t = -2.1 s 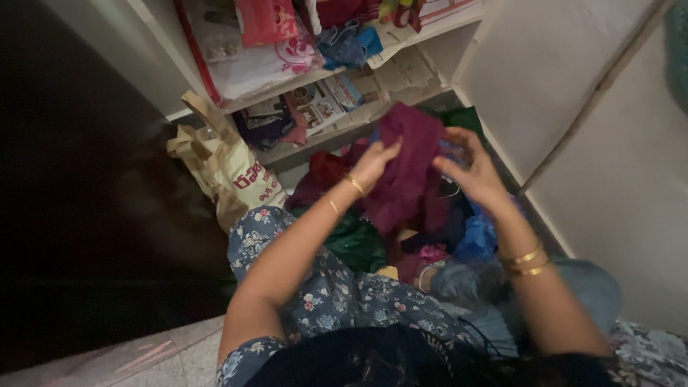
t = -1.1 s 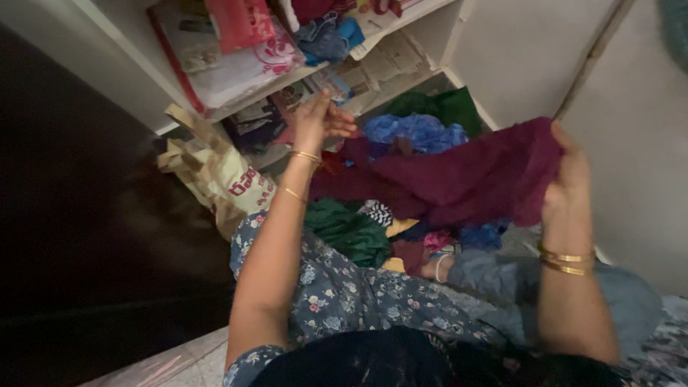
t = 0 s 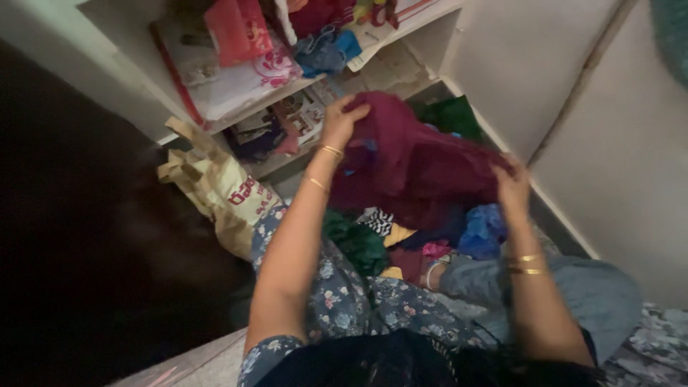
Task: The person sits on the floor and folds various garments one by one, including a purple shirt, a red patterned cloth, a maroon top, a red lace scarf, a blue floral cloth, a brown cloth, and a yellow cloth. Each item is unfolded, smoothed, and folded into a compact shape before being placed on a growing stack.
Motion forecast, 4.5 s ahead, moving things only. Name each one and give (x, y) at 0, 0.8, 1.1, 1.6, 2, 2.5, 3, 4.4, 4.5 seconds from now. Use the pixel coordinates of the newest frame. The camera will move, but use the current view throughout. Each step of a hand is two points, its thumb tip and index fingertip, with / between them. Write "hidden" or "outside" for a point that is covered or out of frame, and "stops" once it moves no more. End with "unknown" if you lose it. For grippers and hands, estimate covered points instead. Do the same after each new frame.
maroon sequined garment: (417, 161) (468, 190) (460, 183) (467, 189) (427, 199) (455, 178) (381, 191) (440, 181) (440, 166)
left hand: (366, 108)/(366, 100) (409, 166)/(419, 154) (394, 159)/(402, 119) (414, 200)/(416, 171) (360, 130)/(359, 126) (362, 143)/(357, 129) (386, 80)/(410, 67) (350, 140)/(357, 135) (340, 115)/(348, 107)
right hand: (490, 166)/(492, 157) (543, 135)/(537, 137) (540, 129)/(533, 132) (524, 143)/(519, 125) (479, 188)/(504, 134) (586, 133)/(577, 119) (481, 212)/(466, 182) (531, 134)/(529, 128) (550, 114)/(545, 112)

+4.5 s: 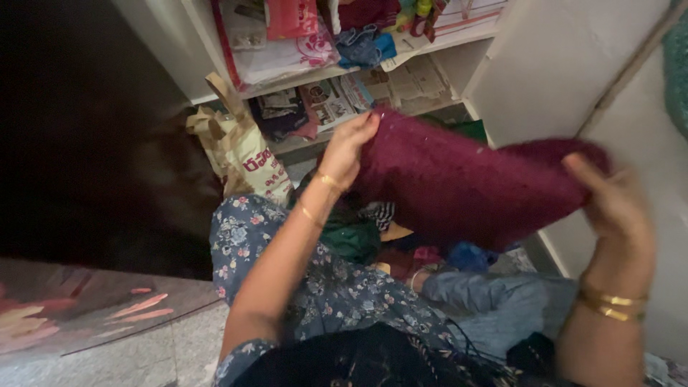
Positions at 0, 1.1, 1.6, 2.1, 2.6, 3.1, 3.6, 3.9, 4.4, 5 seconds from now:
maroon sequined garment: (462, 185) (460, 98) (423, 173) (409, 212) (408, 214) (406, 190) (476, 136) (486, 159) (402, 224) (449, 226)
right hand: (578, 152)/(574, 151) outside (530, 215)/(532, 212) (484, 262)/(502, 259) (499, 257)/(511, 254) (436, 210)/(466, 181) (596, 128)/(573, 100) (616, 148)/(592, 109) (431, 234)/(422, 212) (460, 216)/(454, 197)

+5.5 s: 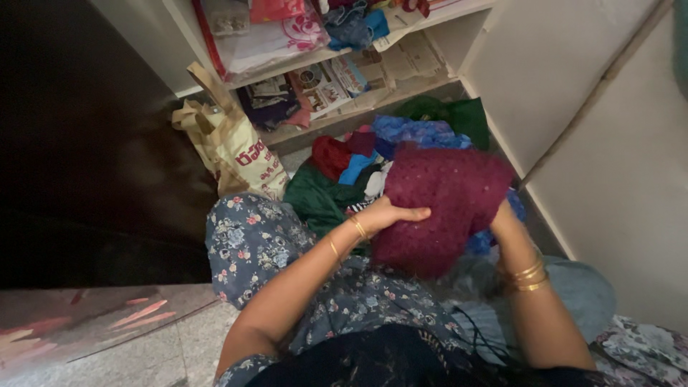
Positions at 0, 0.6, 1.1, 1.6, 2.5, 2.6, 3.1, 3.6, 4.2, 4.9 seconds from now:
maroon sequined garment: (441, 206) (397, 159) (453, 226) (449, 227) (395, 210) (388, 217) (415, 155) (361, 150) (310, 67) (307, 88)
red patterned cloth: (330, 156) (330, 156) (330, 156) (330, 156) (330, 156) (330, 156) (330, 156) (330, 156) (330, 156) (285, 97)
left hand: (424, 212)/(427, 195) (411, 200)/(410, 180) (428, 295)/(442, 279) (437, 296)/(439, 275) (399, 215)/(397, 196) (399, 215)/(396, 191) (355, 183)/(370, 190) (343, 157)/(336, 147) (330, 130)/(330, 129) (313, 137)/(313, 139)
right hand: (461, 190)/(456, 175) (435, 207)/(401, 214) (479, 217)/(452, 209) (458, 216)/(439, 208) (417, 217)/(410, 192) (403, 227)/(397, 199) (456, 170)/(453, 153) (388, 166)/(384, 162) (328, 94)/(321, 96) (323, 148)/(324, 143)

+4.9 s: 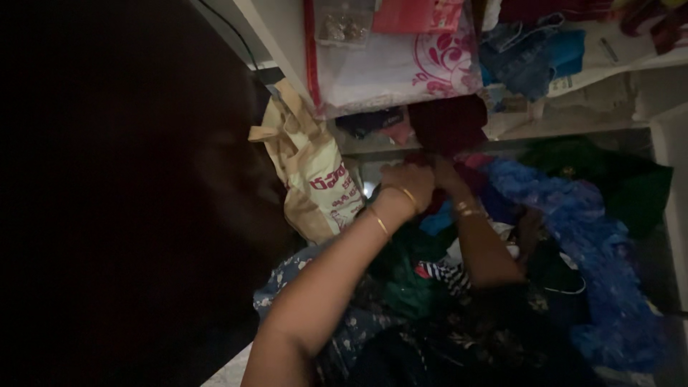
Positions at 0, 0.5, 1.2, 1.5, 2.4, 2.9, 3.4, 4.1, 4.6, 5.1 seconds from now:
red patterned cloth: (428, 177) (455, 198) (532, 189) (534, 195) (470, 219) (453, 215) (550, 203) (514, 200) (512, 200) (477, 160)
left hand: (424, 190)/(421, 188) (438, 192)/(437, 185) (484, 133)/(475, 101) (498, 137)/(492, 103) (445, 151)/(432, 134) (446, 162)/(441, 148) (441, 160)/(442, 143) (426, 165)/(427, 131) (368, 107)/(358, 104) (330, 96)/(306, 63)
right hand: (417, 170)/(417, 162) (479, 224)/(481, 210) outside outside (656, 361)/(626, 341) (539, 332)/(542, 324) outside outside outside outside

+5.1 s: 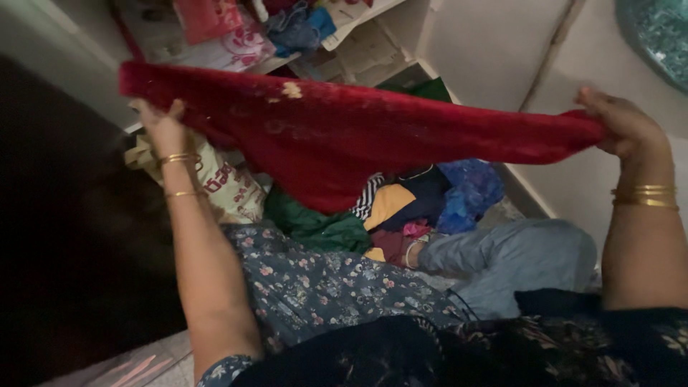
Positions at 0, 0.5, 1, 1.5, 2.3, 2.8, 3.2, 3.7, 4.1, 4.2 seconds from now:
red patterned cloth: (349, 129) (370, 163) (392, 106) (385, 203) (428, 184) (461, 204) (408, 155) (309, 79) (342, 81) (353, 86)
left hand: (178, 101)/(149, 85) (172, 111)/(170, 122) (130, 122)/(132, 111) (209, 213)/(214, 213) (375, 203)/(375, 181) (427, 222)/(426, 208) (367, 137)/(359, 113) (334, 67)/(330, 31) (298, 76)/(292, 44) (295, 75)/(288, 43)
right hand: (583, 100)/(577, 104) (582, 110)/(577, 105) (586, 145)/(582, 142) (580, 191)/(577, 189) (613, 224)/(606, 224) (596, 228)/(589, 228) (562, 205)/(556, 200) (450, 170)/(449, 161) (423, 94)/(399, 97) (418, 96)/(391, 98)

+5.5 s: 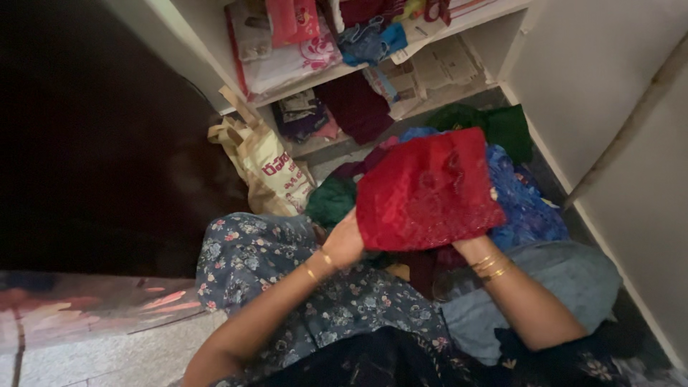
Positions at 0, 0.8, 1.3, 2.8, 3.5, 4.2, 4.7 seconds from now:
red patterned cloth: (428, 191) (382, 168) (404, 183) (400, 189) (421, 161) (432, 125) (452, 98)
left hand: (383, 229)/(382, 203) (368, 172)/(369, 151) (372, 174)/(372, 155) (359, 166)/(385, 167) (390, 163)/(392, 137) (412, 123)/(414, 109) (432, 92)/(432, 77)
right hand: (442, 176)/(423, 173) (475, 153)/(466, 144) (475, 150)/(482, 147) (431, 197)/(422, 185) (435, 172)/(431, 164) (452, 119)/(447, 120) (468, 78)/(467, 79)

